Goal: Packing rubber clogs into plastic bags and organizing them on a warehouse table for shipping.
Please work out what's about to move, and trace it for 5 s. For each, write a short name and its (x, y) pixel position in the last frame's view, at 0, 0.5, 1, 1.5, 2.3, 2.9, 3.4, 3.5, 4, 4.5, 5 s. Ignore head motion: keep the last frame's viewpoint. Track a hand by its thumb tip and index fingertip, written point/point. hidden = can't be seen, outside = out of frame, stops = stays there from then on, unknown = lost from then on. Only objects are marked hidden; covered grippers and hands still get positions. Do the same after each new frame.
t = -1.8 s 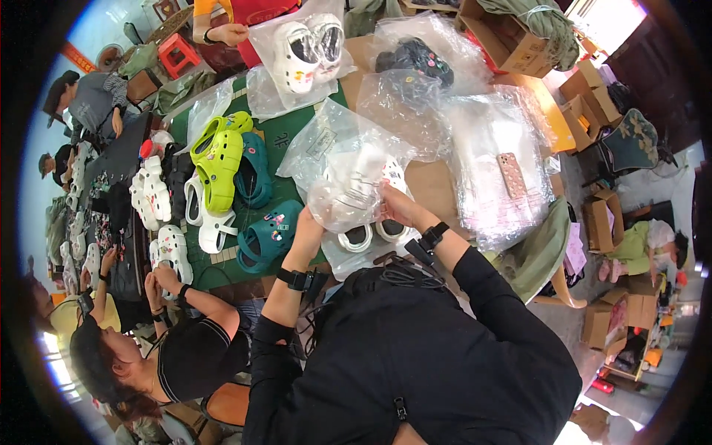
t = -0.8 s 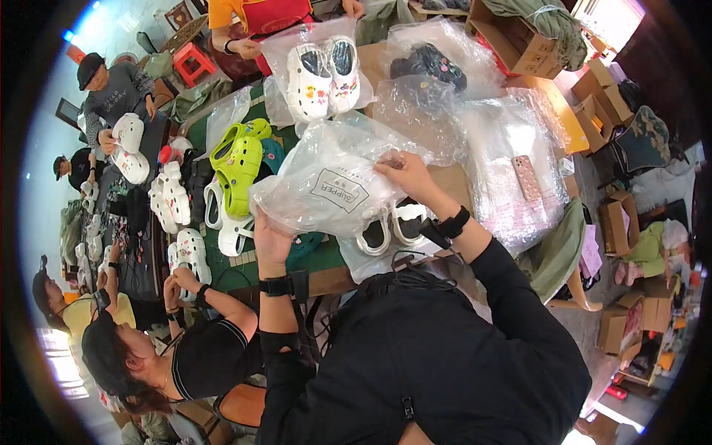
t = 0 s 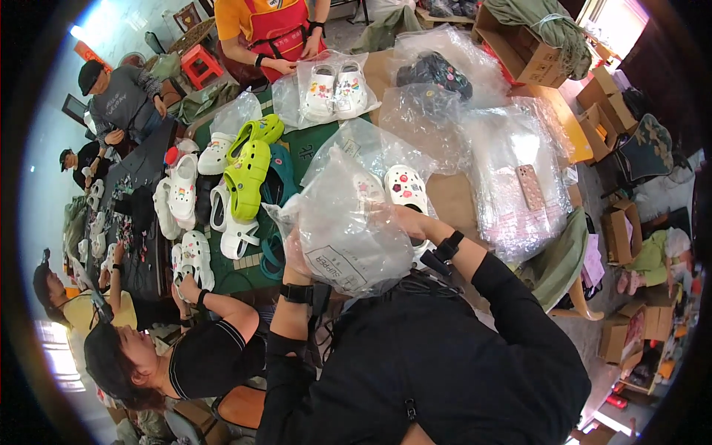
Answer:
pair of white clogs with star and flower charms: (398, 191) (398, 191) (398, 191) (392, 212) (393, 222) (431, 218) (478, 209) (481, 208) (469, 213) (420, 209) (410, 222)
frosted printed plastic bag: (345, 228) (338, 187) (337, 192) (346, 219) (343, 200) (327, 193) (377, 113) (380, 120) (383, 178) (360, 161) (391, 147)
left hand: (299, 220)/(318, 208) (292, 242)/(277, 233) (302, 256)/(300, 254) (315, 250)/(308, 238) (321, 240)/(321, 235) (271, 179)/(295, 188) (394, 178)/(393, 162) (400, 190)/(398, 173) (375, 240)/(371, 221) (362, 206)/(360, 196) (369, 167)/(370, 158)
right hand: (376, 218)/(368, 212) (411, 140)/(406, 140) (397, 174)/(400, 173) (387, 239)/(398, 231) (388, 218)/(397, 220) (440, 230)/(441, 224) (486, 227)/(486, 218) (491, 227)/(489, 218) (483, 228)/(481, 217) (445, 228)/(443, 215) (433, 234)/(430, 225)

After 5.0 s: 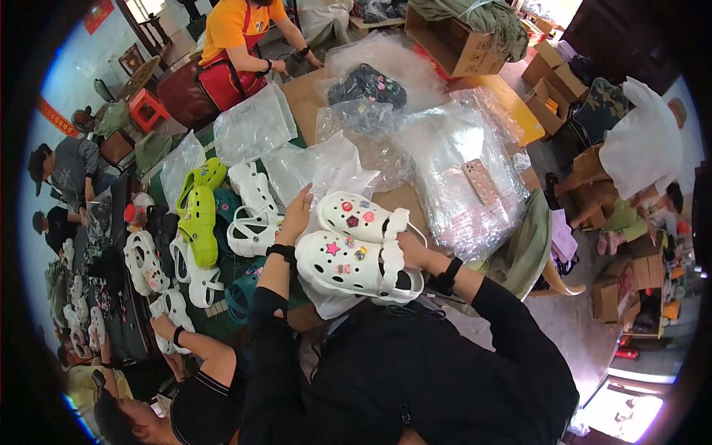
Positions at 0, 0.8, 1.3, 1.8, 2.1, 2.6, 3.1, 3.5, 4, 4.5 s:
pair of white clogs with star and flower charms: (356, 247) (374, 238) (381, 235) (383, 232) (382, 226) (373, 230) (369, 230) (372, 220) (373, 226) (364, 238)
frosted printed plastic bag: (328, 172) (330, 183) (341, 182) (337, 187) (337, 187) (332, 197) (334, 199) (348, 188) (347, 191) (342, 203)
left hand: (310, 196)/(311, 186) (313, 231)/(313, 209) (327, 231)/(325, 227) (338, 249)/(340, 238) (348, 250)/(347, 241) (345, 226)/(347, 214) (374, 234)/(380, 222) (359, 244)/(365, 230) (345, 256)/(344, 252) (342, 263)/(340, 261)
right hand: (384, 253)/(380, 243) (391, 244)/(399, 242) (403, 243)/(409, 241) (400, 243)/(408, 240) (389, 247)/(399, 245) (369, 265)/(377, 259) (371, 263)/(378, 260) (378, 243)/(387, 244) (376, 238)/(384, 238) (367, 248)/(376, 247)

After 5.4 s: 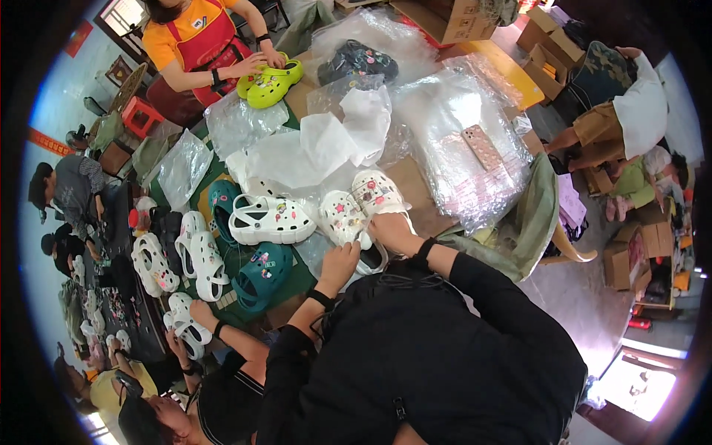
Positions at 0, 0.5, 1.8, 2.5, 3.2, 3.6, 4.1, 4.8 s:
pair of white clogs with star and flower charms: (364, 214) (366, 218) (372, 222) (361, 213) (350, 200) (364, 228) (375, 245) (374, 216)
frosted printed plastic bag: (347, 200) (354, 201) (360, 204) (370, 202) (382, 205) (388, 214) (376, 220) (372, 228)
left hand: (356, 253)/(355, 248) (356, 258)/(356, 251) (351, 261)/(347, 264) (312, 222)/(316, 231) (294, 211)/(296, 219) (312, 237)/(317, 245) (328, 258)/(323, 262) (303, 227)/(309, 240)
right hand: (370, 226)/(377, 226) (402, 212)/(404, 209) (415, 222)/(415, 214) (399, 185)/(398, 187) (397, 170)/(399, 181) (402, 203)/(401, 213) (418, 231)/(422, 228) (433, 188)/(435, 183)

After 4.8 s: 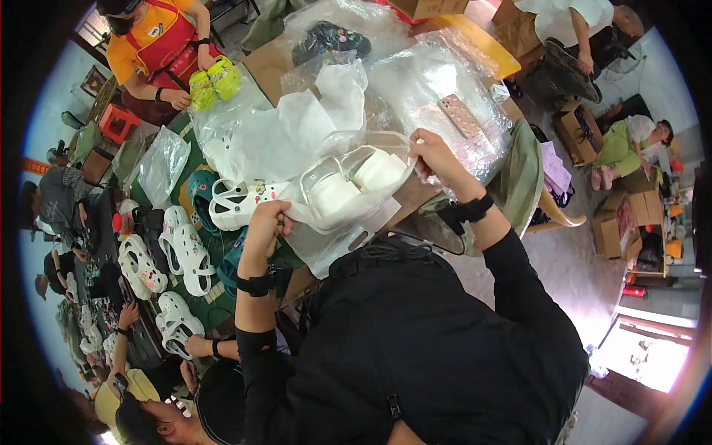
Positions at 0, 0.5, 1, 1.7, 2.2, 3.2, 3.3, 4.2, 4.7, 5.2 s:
pair of white clogs with star and flower charms: (354, 184) (345, 163) (346, 176) (416, 50) (349, 15) (357, 28) stops
frosted printed plastic bag: (350, 184) (344, 172) (342, 184) (395, 45) (329, 18) (339, 23) stops
frosted plastic bag with label: (276, 139) (276, 139) (276, 139) (276, 139) (276, 139) (259, 123) (261, 114) (339, 59) (315, 127) (319, 185)
white clog with round colorful charms: (247, 204) (247, 204) (247, 204) (247, 204) (247, 204) (245, 204) (245, 202) (193, 193) stops
white clog with small charms: (222, 159) (222, 159) (222, 159) (222, 159) (222, 159) (222, 159) (222, 159) (146, 208) (165, 222) (159, 213)
left hand: (282, 202)/(290, 215) (263, 181)/(282, 187) (263, 180)/(275, 180) (333, 230)/(325, 222) (335, 241)/(327, 233) (274, 222)/(260, 185) (272, 223)/(261, 186) (165, 212)/(140, 222) (182, 235)/(158, 238) (333, 245)/(325, 218)
right hand: (412, 153)/(414, 148) (428, 155)/(419, 151) (417, 169)/(414, 170) outside (336, 14)/(341, 3) (362, 121)/(356, 118) (368, 120)/(361, 116) (440, 108)/(431, 100) (383, 157)/(374, 157) (371, 176)/(371, 167)

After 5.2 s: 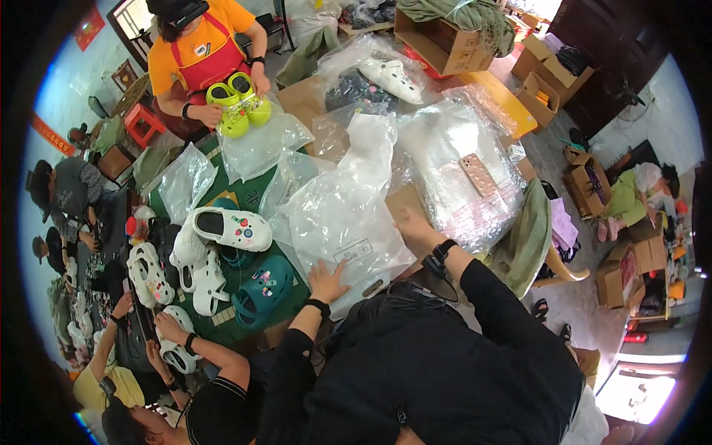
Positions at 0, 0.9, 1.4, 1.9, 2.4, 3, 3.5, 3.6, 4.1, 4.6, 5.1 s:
frosted plastic bag with label: (345, 231) (351, 253) (351, 253) (351, 253) hidden hidden hidden hidden hidden hidden hidden
frosted plastic bag with slipper drawing: (372, 142) (349, 149) (301, 202) (247, 249) (333, 225) (342, 237) (343, 241) (341, 237) (318, 247) (313, 240) (298, 235)
left hand: (347, 288)/(343, 261) (351, 267)/(326, 242) (254, 236)/(259, 219) (186, 278)/(191, 260) (278, 219)/(267, 218) (326, 277)/(298, 272) (334, 276)/(329, 273) (327, 273)/(325, 270) (291, 290)/(289, 280) (299, 311)/(291, 300) (277, 294)/(268, 284)
right hand: (391, 226)/(391, 217) (318, 228)/(302, 208) (327, 255)/(310, 233) (340, 196)/(345, 157) (381, 249)/(380, 261) (386, 214)/(388, 213) (384, 240)/(385, 238) (384, 236)/(383, 232) (369, 196)/(368, 196) (278, 305)/(238, 289) (245, 287)/(216, 268)

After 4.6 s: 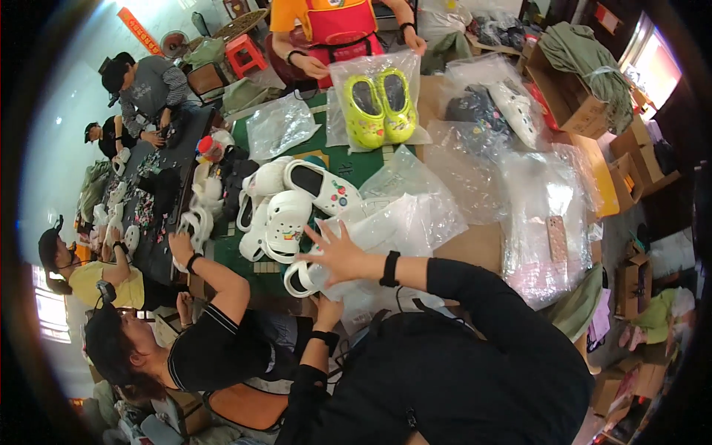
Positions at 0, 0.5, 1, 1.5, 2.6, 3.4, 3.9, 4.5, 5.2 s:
frosted plastic bag with slipper drawing: (384, 234) (369, 222) (366, 212) (369, 260) (410, 237) hidden hidden hidden (367, 185)
translucent plastic bag with label: (414, 184) (414, 184) (414, 184) (414, 184) (518, 171) (428, 237) (428, 237) (428, 237) (377, 180)
clear crinkled plastic bag: (465, 169) (465, 169) (465, 169) (465, 169) (465, 169) (465, 169) (462, 155) (507, 171) (446, 237)
left hand: (342, 295)/(339, 282) (325, 270)/(321, 256) (318, 239)/(311, 229) (335, 288)/(337, 280) (376, 243)/(374, 240) (377, 252)/(375, 246) (382, 258)/(365, 236) (391, 256)/(371, 233) (328, 198)/(319, 197)
right hand: (331, 286)/(299, 257) (303, 254)/(282, 225) (337, 223)/(334, 195) (438, 234)/(444, 241) (542, 198)/(526, 185) (478, 161)/(486, 153) (492, 193)/(497, 194) (541, 208)/(537, 193) (473, 270)/(471, 263)

